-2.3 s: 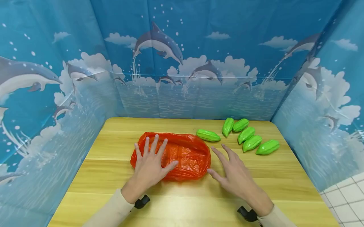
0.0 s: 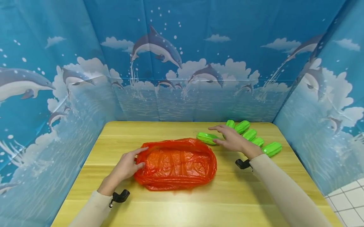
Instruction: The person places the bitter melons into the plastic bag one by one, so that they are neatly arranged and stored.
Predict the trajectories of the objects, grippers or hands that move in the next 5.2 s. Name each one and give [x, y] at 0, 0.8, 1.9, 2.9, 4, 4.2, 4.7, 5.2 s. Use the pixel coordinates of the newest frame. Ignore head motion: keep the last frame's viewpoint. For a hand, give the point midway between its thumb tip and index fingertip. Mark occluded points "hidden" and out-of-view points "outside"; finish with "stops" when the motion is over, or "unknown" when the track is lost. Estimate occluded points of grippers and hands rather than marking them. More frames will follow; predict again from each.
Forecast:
green bitter melon: [208, 139] [208, 138] [203, 126] [174, 147] [156, 161] [161, 161] stops
right hand: [216, 134] [212, 135] [204, 121] [177, 140] [167, 155] [171, 149] [191, 130] [214, 122]

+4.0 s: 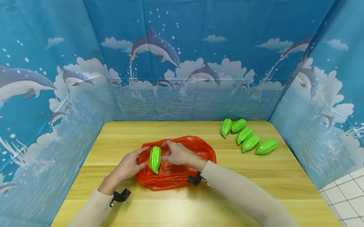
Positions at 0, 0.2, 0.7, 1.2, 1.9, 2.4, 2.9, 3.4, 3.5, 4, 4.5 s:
green bitter melon: [226, 127] [226, 127] [226, 127] [226, 127] [226, 127] [225, 126] [224, 127] [221, 130] stops
right hand: [166, 153] [170, 147] [190, 129] [212, 121] [227, 122] [229, 124] [228, 127] [222, 131] [221, 132] [219, 134] [219, 130]

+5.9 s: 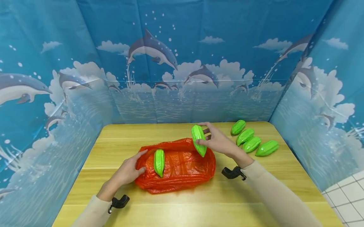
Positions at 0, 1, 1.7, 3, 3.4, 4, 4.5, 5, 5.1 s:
green bitter melon: [199, 140] [188, 150] [181, 152] [171, 158] [166, 160] stops
right hand: [202, 132] [190, 143] [184, 146] [174, 152] [170, 154] [171, 154] [174, 154] [177, 152] [178, 151]

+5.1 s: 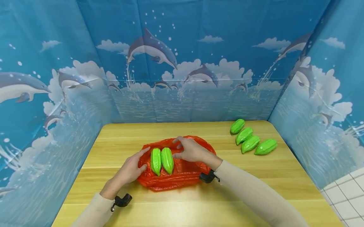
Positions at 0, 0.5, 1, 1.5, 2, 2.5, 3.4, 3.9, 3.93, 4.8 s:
green bitter melon: [237, 126] [237, 126] [237, 126] [237, 126] [237, 126] [237, 126] [234, 126] [231, 127] [231, 128] [227, 131]
right hand: [178, 150] [187, 145] [198, 138] [213, 129] [225, 124] [232, 122] [237, 122] [234, 127] [233, 127] [229, 130]

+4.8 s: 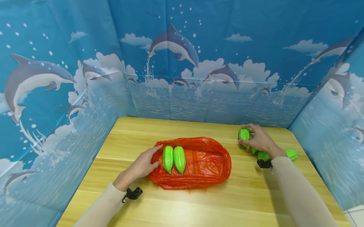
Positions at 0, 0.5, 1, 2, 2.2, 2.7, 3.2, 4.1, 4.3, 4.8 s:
green bitter melon: [245, 136] [244, 135] [241, 134] [239, 136] [238, 136] [236, 137] [235, 136] [228, 138] [225, 139] [219, 141]
right hand: [246, 135] [245, 134] [242, 132] [239, 133] [239, 134] [237, 134] [235, 132] [229, 135] [226, 136] [221, 137]

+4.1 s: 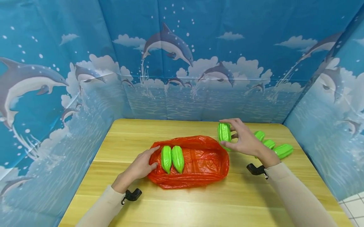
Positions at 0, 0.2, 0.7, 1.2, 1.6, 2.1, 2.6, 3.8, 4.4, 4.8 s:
green bitter melon: [225, 136] [222, 137] [216, 138] [212, 141] [207, 145] [203, 145] [198, 148] [189, 156] stops
right hand: [225, 132] [223, 133] [218, 135] [214, 139] [208, 142] [204, 141] [199, 145] [192, 152] [199, 150] [212, 139]

